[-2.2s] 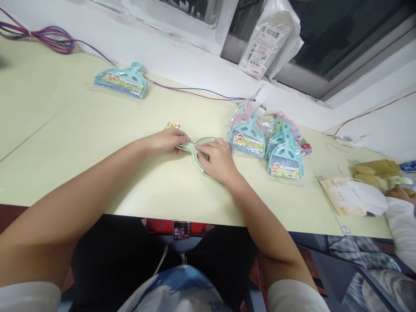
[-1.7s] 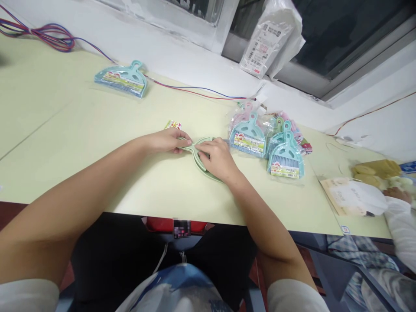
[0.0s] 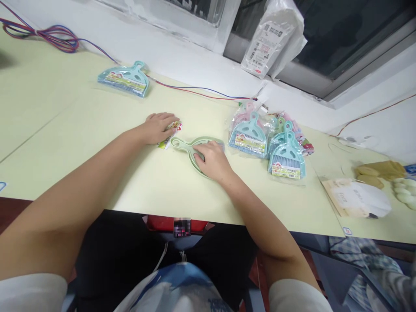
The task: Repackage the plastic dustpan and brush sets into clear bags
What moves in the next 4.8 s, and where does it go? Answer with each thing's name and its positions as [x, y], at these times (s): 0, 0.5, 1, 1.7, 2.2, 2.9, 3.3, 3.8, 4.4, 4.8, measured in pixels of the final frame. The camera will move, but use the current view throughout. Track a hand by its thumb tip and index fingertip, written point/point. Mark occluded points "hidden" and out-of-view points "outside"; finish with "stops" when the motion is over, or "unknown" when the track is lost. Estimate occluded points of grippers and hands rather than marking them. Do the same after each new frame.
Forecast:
green dustpan and brush set: [200, 154] [199, 154] [193, 153] [193, 157] [193, 157] [193, 156] [193, 156] [194, 155] [195, 155] [190, 150]
colorful paper label card: [170, 134] [168, 133] [144, 87] [206, 137] [214, 137] [200, 154] [200, 154] [199, 155] [199, 155] [196, 149]
left hand: [176, 130]/[179, 121] [169, 125]/[173, 118] [143, 88]/[137, 81] [204, 145]/[199, 134] [190, 134]/[188, 128] [187, 140]/[182, 141] [187, 140]/[182, 142] [193, 141]/[183, 140] [195, 143]/[184, 138] [184, 131]/[174, 140]
right hand: [195, 154]/[190, 150] [194, 155]/[189, 150] [191, 150]/[185, 148] [212, 129]/[213, 134] [216, 139]/[225, 136] [205, 155]/[209, 151] [201, 157]/[208, 154] [203, 149]/[211, 153] [240, 143]/[250, 131] [246, 139]/[245, 137]

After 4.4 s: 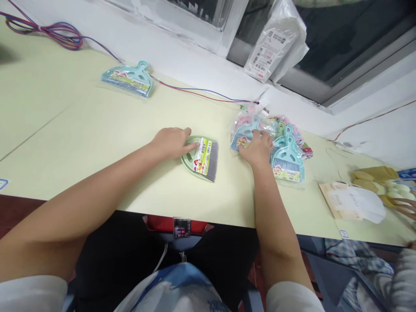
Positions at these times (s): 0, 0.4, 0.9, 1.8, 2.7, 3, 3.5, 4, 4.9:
green dustpan and brush set: [198, 156] [194, 151] [186, 133] [193, 143] [206, 169] [209, 168] [215, 168] stops
colorful paper label card: [202, 156] [199, 150] [193, 132] [200, 142] [211, 178] [216, 177] [221, 175] stops
clear plastic bag: [248, 127] [246, 128] [227, 127] [220, 138] [209, 131] [209, 131] [203, 127] [176, 126] [168, 117]
left hand: [198, 144]/[187, 139] [188, 132]/[177, 141] [175, 114]/[167, 123] [183, 120]/[175, 128] [202, 136]/[193, 149] [188, 124]/[191, 126] [190, 135]/[189, 136] [180, 129]/[176, 119] [172, 131]/[171, 123]
right hand: [241, 145]/[252, 133] [247, 141]/[247, 140] [232, 146]/[227, 145] [221, 133]/[217, 139] [201, 160]/[200, 158] [206, 160]/[203, 158] [213, 157]/[211, 155] stops

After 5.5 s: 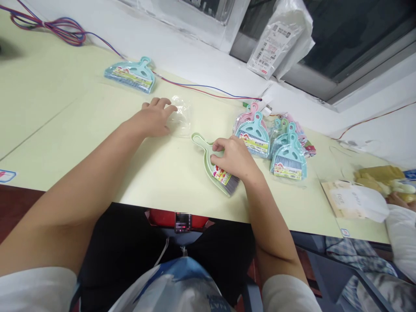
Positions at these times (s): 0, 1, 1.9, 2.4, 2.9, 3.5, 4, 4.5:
green dustpan and brush set: [216, 166] [216, 170] [210, 169] [210, 163] [210, 163] [208, 161] stops
colorful paper label card: [222, 174] [220, 176] [212, 173] [213, 170] stops
clear plastic bag: [172, 116] [193, 125] [197, 137] [195, 136] [199, 138] [195, 136] [193, 138] [194, 141]
left hand: [168, 127]/[175, 110] [190, 135]/[189, 138] [200, 145]/[205, 145] [180, 116]/[181, 114] [187, 128]/[193, 126] [187, 124]/[190, 126] [185, 128]/[189, 126] [187, 133]/[188, 131]
right hand: [215, 156]/[213, 153] [214, 157]/[210, 153] [208, 153]/[204, 153] [209, 152]/[206, 149] [209, 150]/[205, 151] [207, 149]/[203, 149] stops

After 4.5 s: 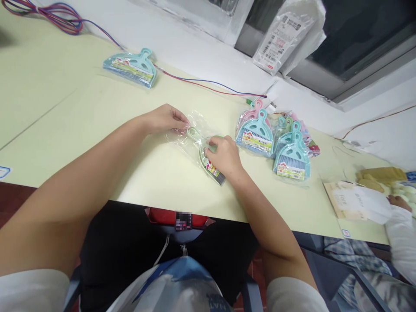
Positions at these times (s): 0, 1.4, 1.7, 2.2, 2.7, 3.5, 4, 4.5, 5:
green dustpan and brush set: [210, 159] [214, 135] [216, 137] [215, 136] [213, 137] [205, 135] [204, 142] [197, 148] [195, 145]
colorful paper label card: [213, 166] [218, 136] [220, 139] [218, 138] [216, 141] [208, 136] [207, 143] [197, 152] [196, 148]
clear plastic bag: [196, 139] [200, 130] [202, 132] [202, 131] [201, 132] [197, 133] [196, 137] [192, 143] [192, 141]
left hand: [189, 130]/[190, 128] [176, 110]/[176, 108] [179, 110]/[179, 109] [178, 110]/[177, 109] [179, 112]/[177, 110] [174, 105]/[170, 104] [177, 110]/[173, 107] stops
right hand: [208, 148]/[206, 147] [252, 117]/[225, 125] [247, 117]/[224, 116] [235, 120]/[216, 126] unknown

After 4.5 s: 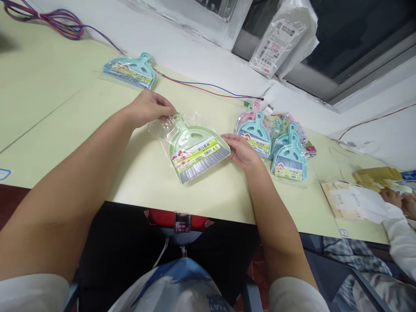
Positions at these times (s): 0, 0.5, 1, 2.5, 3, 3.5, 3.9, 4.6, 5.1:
green dustpan and brush set: [196, 150] [193, 147] [194, 137] [191, 137] stops
colorful paper label card: [196, 153] [195, 150] [197, 141] [193, 139] stops
left hand: [178, 116]/[173, 113] [176, 114]/[172, 112] [170, 105]/[167, 105] [169, 106]/[163, 106] stops
right hand: [221, 139]/[220, 139] [222, 140]/[221, 140] [220, 145]/[221, 145] [218, 153]/[219, 153] stops

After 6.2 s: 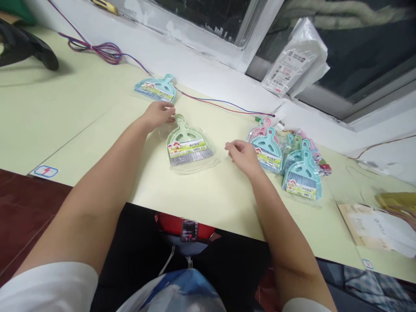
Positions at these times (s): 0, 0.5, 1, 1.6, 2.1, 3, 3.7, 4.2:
green dustpan and brush set: [187, 146] [177, 127] [165, 106] [150, 97] [148, 89] stops
colorful paper label card: [188, 148] [177, 129] [165, 107] [150, 99] [146, 92] stops
clear plastic bag: [190, 149] [179, 132] [167, 114] [150, 102] [146, 92] stops
left hand: [176, 111]/[175, 109] [226, 150]/[217, 154] [222, 145]/[207, 154] [191, 114]/[184, 128] [178, 122]/[175, 121] [164, 111]/[160, 111] [214, 147]/[205, 152] [213, 143]/[203, 150]

